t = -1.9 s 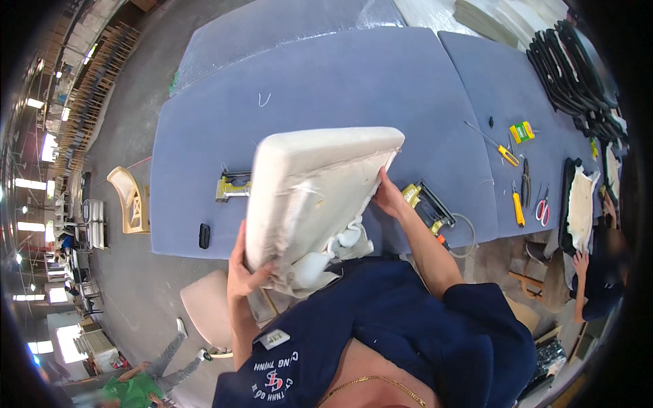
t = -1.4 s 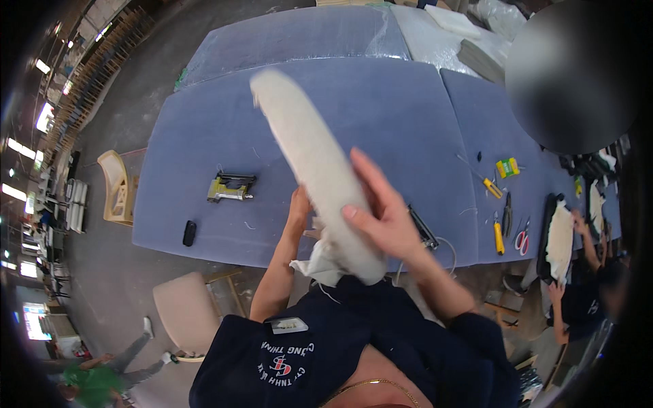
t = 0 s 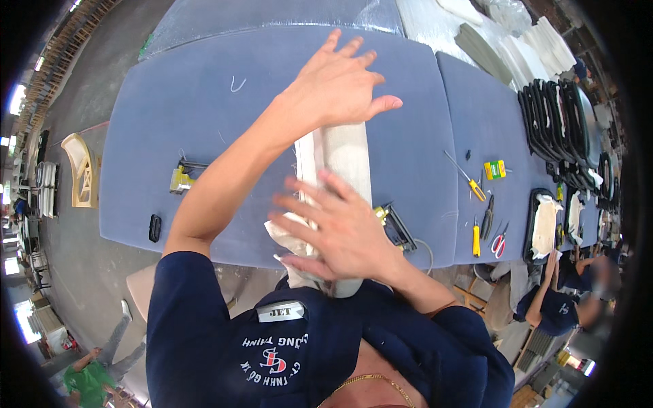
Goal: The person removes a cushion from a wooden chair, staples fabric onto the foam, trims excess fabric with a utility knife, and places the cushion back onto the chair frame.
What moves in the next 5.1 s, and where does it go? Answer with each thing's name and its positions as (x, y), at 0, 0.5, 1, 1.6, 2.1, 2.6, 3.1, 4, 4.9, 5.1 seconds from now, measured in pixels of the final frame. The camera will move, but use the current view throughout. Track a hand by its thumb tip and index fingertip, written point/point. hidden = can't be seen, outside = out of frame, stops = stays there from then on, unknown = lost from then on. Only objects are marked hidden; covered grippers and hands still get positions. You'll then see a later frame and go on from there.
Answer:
beige upholstered seat cushion: (335, 168) (335, 164) (326, 157) (337, 171) (331, 173) (331, 173) (337, 186) (328, 193) (337, 203) (349, 191)
yellow pneumatic staple gun with hose: (394, 226) (394, 226) (394, 226) (411, 192) (442, 119) (401, 136) (422, 182) (412, 223) stops
left hand: (393, 105)/(375, 80) (391, 244)/(380, 214) (376, 61)/(362, 43) (403, 241)/(377, 208) (396, 247)/(372, 216) (399, 242)/(373, 213) (357, 259)/(315, 193) (326, 225)/(311, 186) (354, 291)/(346, 234) (314, 256)/(318, 228)
right hand: (287, 265)/(278, 227) (282, 63)/(290, 46) (283, 252)/(278, 211) (391, 239)/(397, 218) (437, 165)/(440, 133) (407, 172)/(410, 143) (416, 197)/(425, 184) (322, 252)/(358, 173) (328, 192)/(380, 125) (369, 211)/(405, 150)

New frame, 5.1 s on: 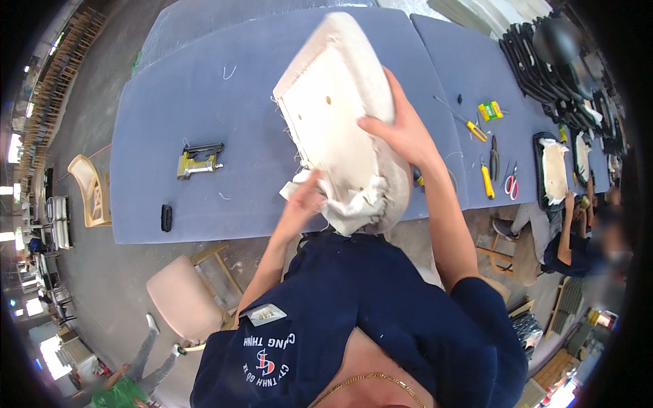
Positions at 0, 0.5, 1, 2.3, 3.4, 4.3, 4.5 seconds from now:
beige upholstered seat cushion: (342, 122) (323, 141) (312, 145) (310, 156) (317, 150) (312, 153) (311, 152)
yellow utility knife: (487, 181) (487, 181) (481, 175) (376, 182) (376, 202) (359, 207) (357, 205)
left hand: (322, 201)/(322, 175) (241, 155)/(253, 153) (355, 180)/(340, 170) (355, 186)/(355, 182) (353, 177)/(346, 170) (338, 152)/(333, 155) (342, 152)/(336, 154)
right hand: (359, 123)/(382, 72) (375, 129)/(382, 89) (477, 177)/(485, 171) (377, 188)/(375, 185) (370, 207)/(376, 192) (355, 211)/(361, 194) (354, 213)/(360, 195)

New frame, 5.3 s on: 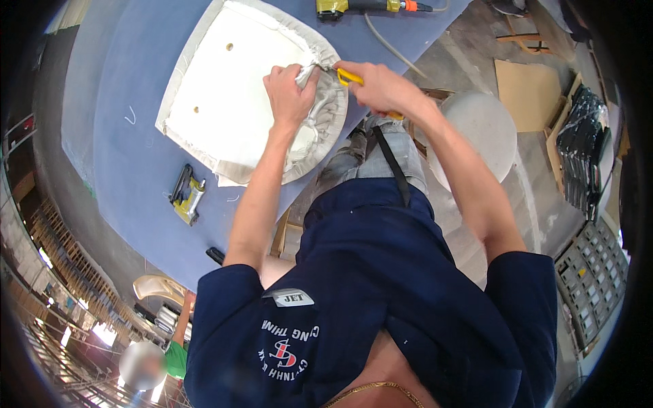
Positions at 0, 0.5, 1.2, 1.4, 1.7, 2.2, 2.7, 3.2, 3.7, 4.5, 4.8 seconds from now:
beige upholstered seat cushion: (248, 92) (251, 99) (252, 93) (255, 93) (256, 82) (257, 74) stops
yellow utility knife: (349, 78) (345, 109) (358, 101) (351, 98) (346, 69) (347, 50) (378, 68) (352, 62) (356, 67) (344, 48) (339, 42)
left hand: (319, 72)/(304, 74) (298, 68)/(293, 76) (312, 67)/(301, 77) (324, 48)/(310, 55) (334, 9)/(318, 15) (304, 2)/(292, 3) (327, 62)/(305, 44) (322, 62)/(306, 59) (323, 67)/(317, 62) (306, 40)/(320, 27) (317, 24)/(307, 17)
right hand: (356, 88)/(340, 74) (346, 116)/(342, 94) (356, 106)/(348, 86) (346, 103)/(338, 87) (347, 77)/(338, 56) (347, 56)/(339, 39) (375, 71)/(369, 50) (351, 66)/(343, 45) (355, 71)/(346, 55) (345, 57)/(332, 41) (341, 55)/(329, 39)

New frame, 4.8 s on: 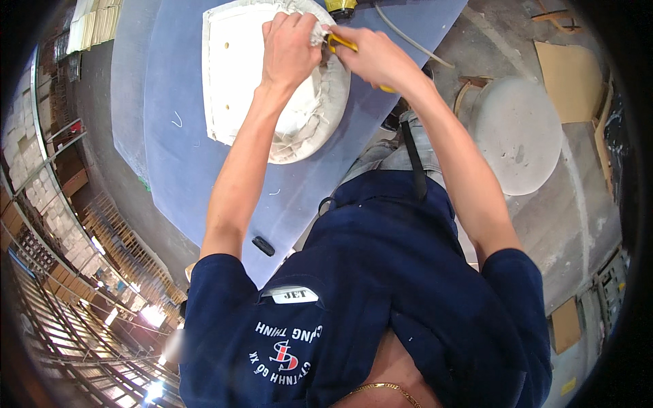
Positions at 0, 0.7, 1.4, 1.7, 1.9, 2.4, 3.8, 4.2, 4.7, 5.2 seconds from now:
beige upholstered seat cushion: (270, 82) (274, 79) (278, 81) (277, 83) (276, 86) (276, 87) (268, 100) (271, 97) (271, 99) (267, 101)
yellow utility knife: (343, 43) (395, 70) (362, 79) (359, 71) (362, 83) (363, 103) (374, 67) (377, 63) (353, 58) (366, 83)
left hand: (320, 28)/(309, 24) (337, 74)/(319, 64) (331, 75)/(327, 68) (332, 57)/(335, 48) (339, 51)/(339, 43) (327, 14)/(308, 6) (338, 54)/(322, 56) (335, 54)/(325, 57) (331, 56)/(328, 60) (306, 56)/(307, 61)
right hand: (345, 55)/(334, 40) (389, 60)/(380, 53) (360, 83)/(365, 82) (356, 78)/(363, 76) (360, 86)/(367, 83) (358, 102)/(366, 97) (366, 59)/(365, 59) (372, 66)/(373, 54) (359, 68)/(366, 63) (370, 95)/(379, 90)

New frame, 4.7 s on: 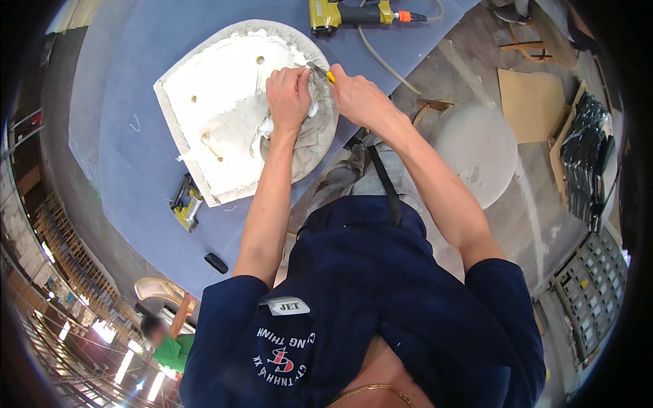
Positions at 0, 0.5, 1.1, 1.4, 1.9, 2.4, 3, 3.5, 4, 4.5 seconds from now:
beige upholstered seat cushion: (245, 110) (241, 111) (245, 114) (242, 113) (247, 113) (246, 110) (239, 79) (236, 80) (238, 87) (235, 88)
yellow utility knife: (331, 76) (339, 103) (348, 115) (335, 127) (337, 141) (378, 129) (336, 57) (324, 52) (334, 93) (325, 88)
left hand: (308, 72)/(304, 75) (284, 69)/(283, 74) (318, 104)/(309, 100) (312, 92)/(305, 90) (298, 83)/(291, 84) (320, 104)/(307, 100) (302, 45)/(294, 50) (303, 43)/(295, 48) (256, 32)/(253, 43) (242, 35)/(240, 40)
right hand: (336, 87)/(342, 82) (342, 115)/(351, 111) (342, 117)/(348, 119) (328, 124)/(335, 129) (333, 147)/(341, 152) (367, 115)/(365, 117) (331, 60)/(341, 63) (329, 67)/(334, 63) (333, 99)/(342, 98) (322, 93)/(330, 97)

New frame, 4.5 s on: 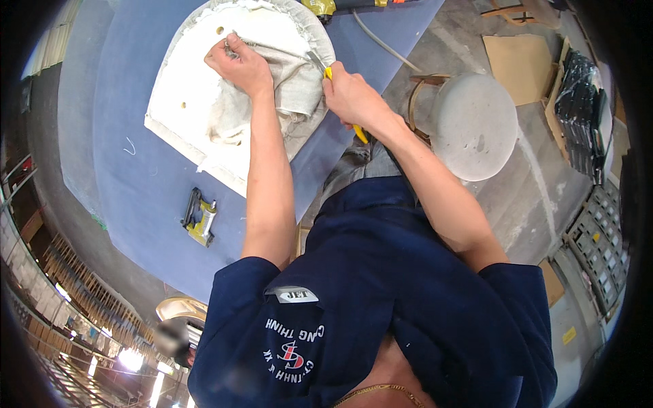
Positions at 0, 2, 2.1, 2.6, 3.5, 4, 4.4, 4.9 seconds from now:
beige upholstered seat cushion: (238, 90) (230, 67) (232, 67) (229, 71) (229, 79) (231, 84) (224, 86) (233, 73)
yellow utility knife: (331, 76) (357, 53) (341, 59) (321, 53) (323, 114) (304, 137) (294, 159) (333, 174)
left hand: (234, 33)/(231, 40) (297, 20)/(281, 16) (296, 24)/(282, 23) (291, 18)/(279, 22) (292, 31)/(289, 5) (282, 30)/(267, 31) (252, 14)/(240, 13) (207, 63)/(192, 61)
right hand: (329, 82)/(336, 85) (333, 28)/(342, 43) (322, 36)/(333, 50) (311, 42)/(323, 48) (306, 84)/(311, 99) (295, 108)/(304, 119) (287, 140)/(296, 149) (323, 165)/(332, 146)

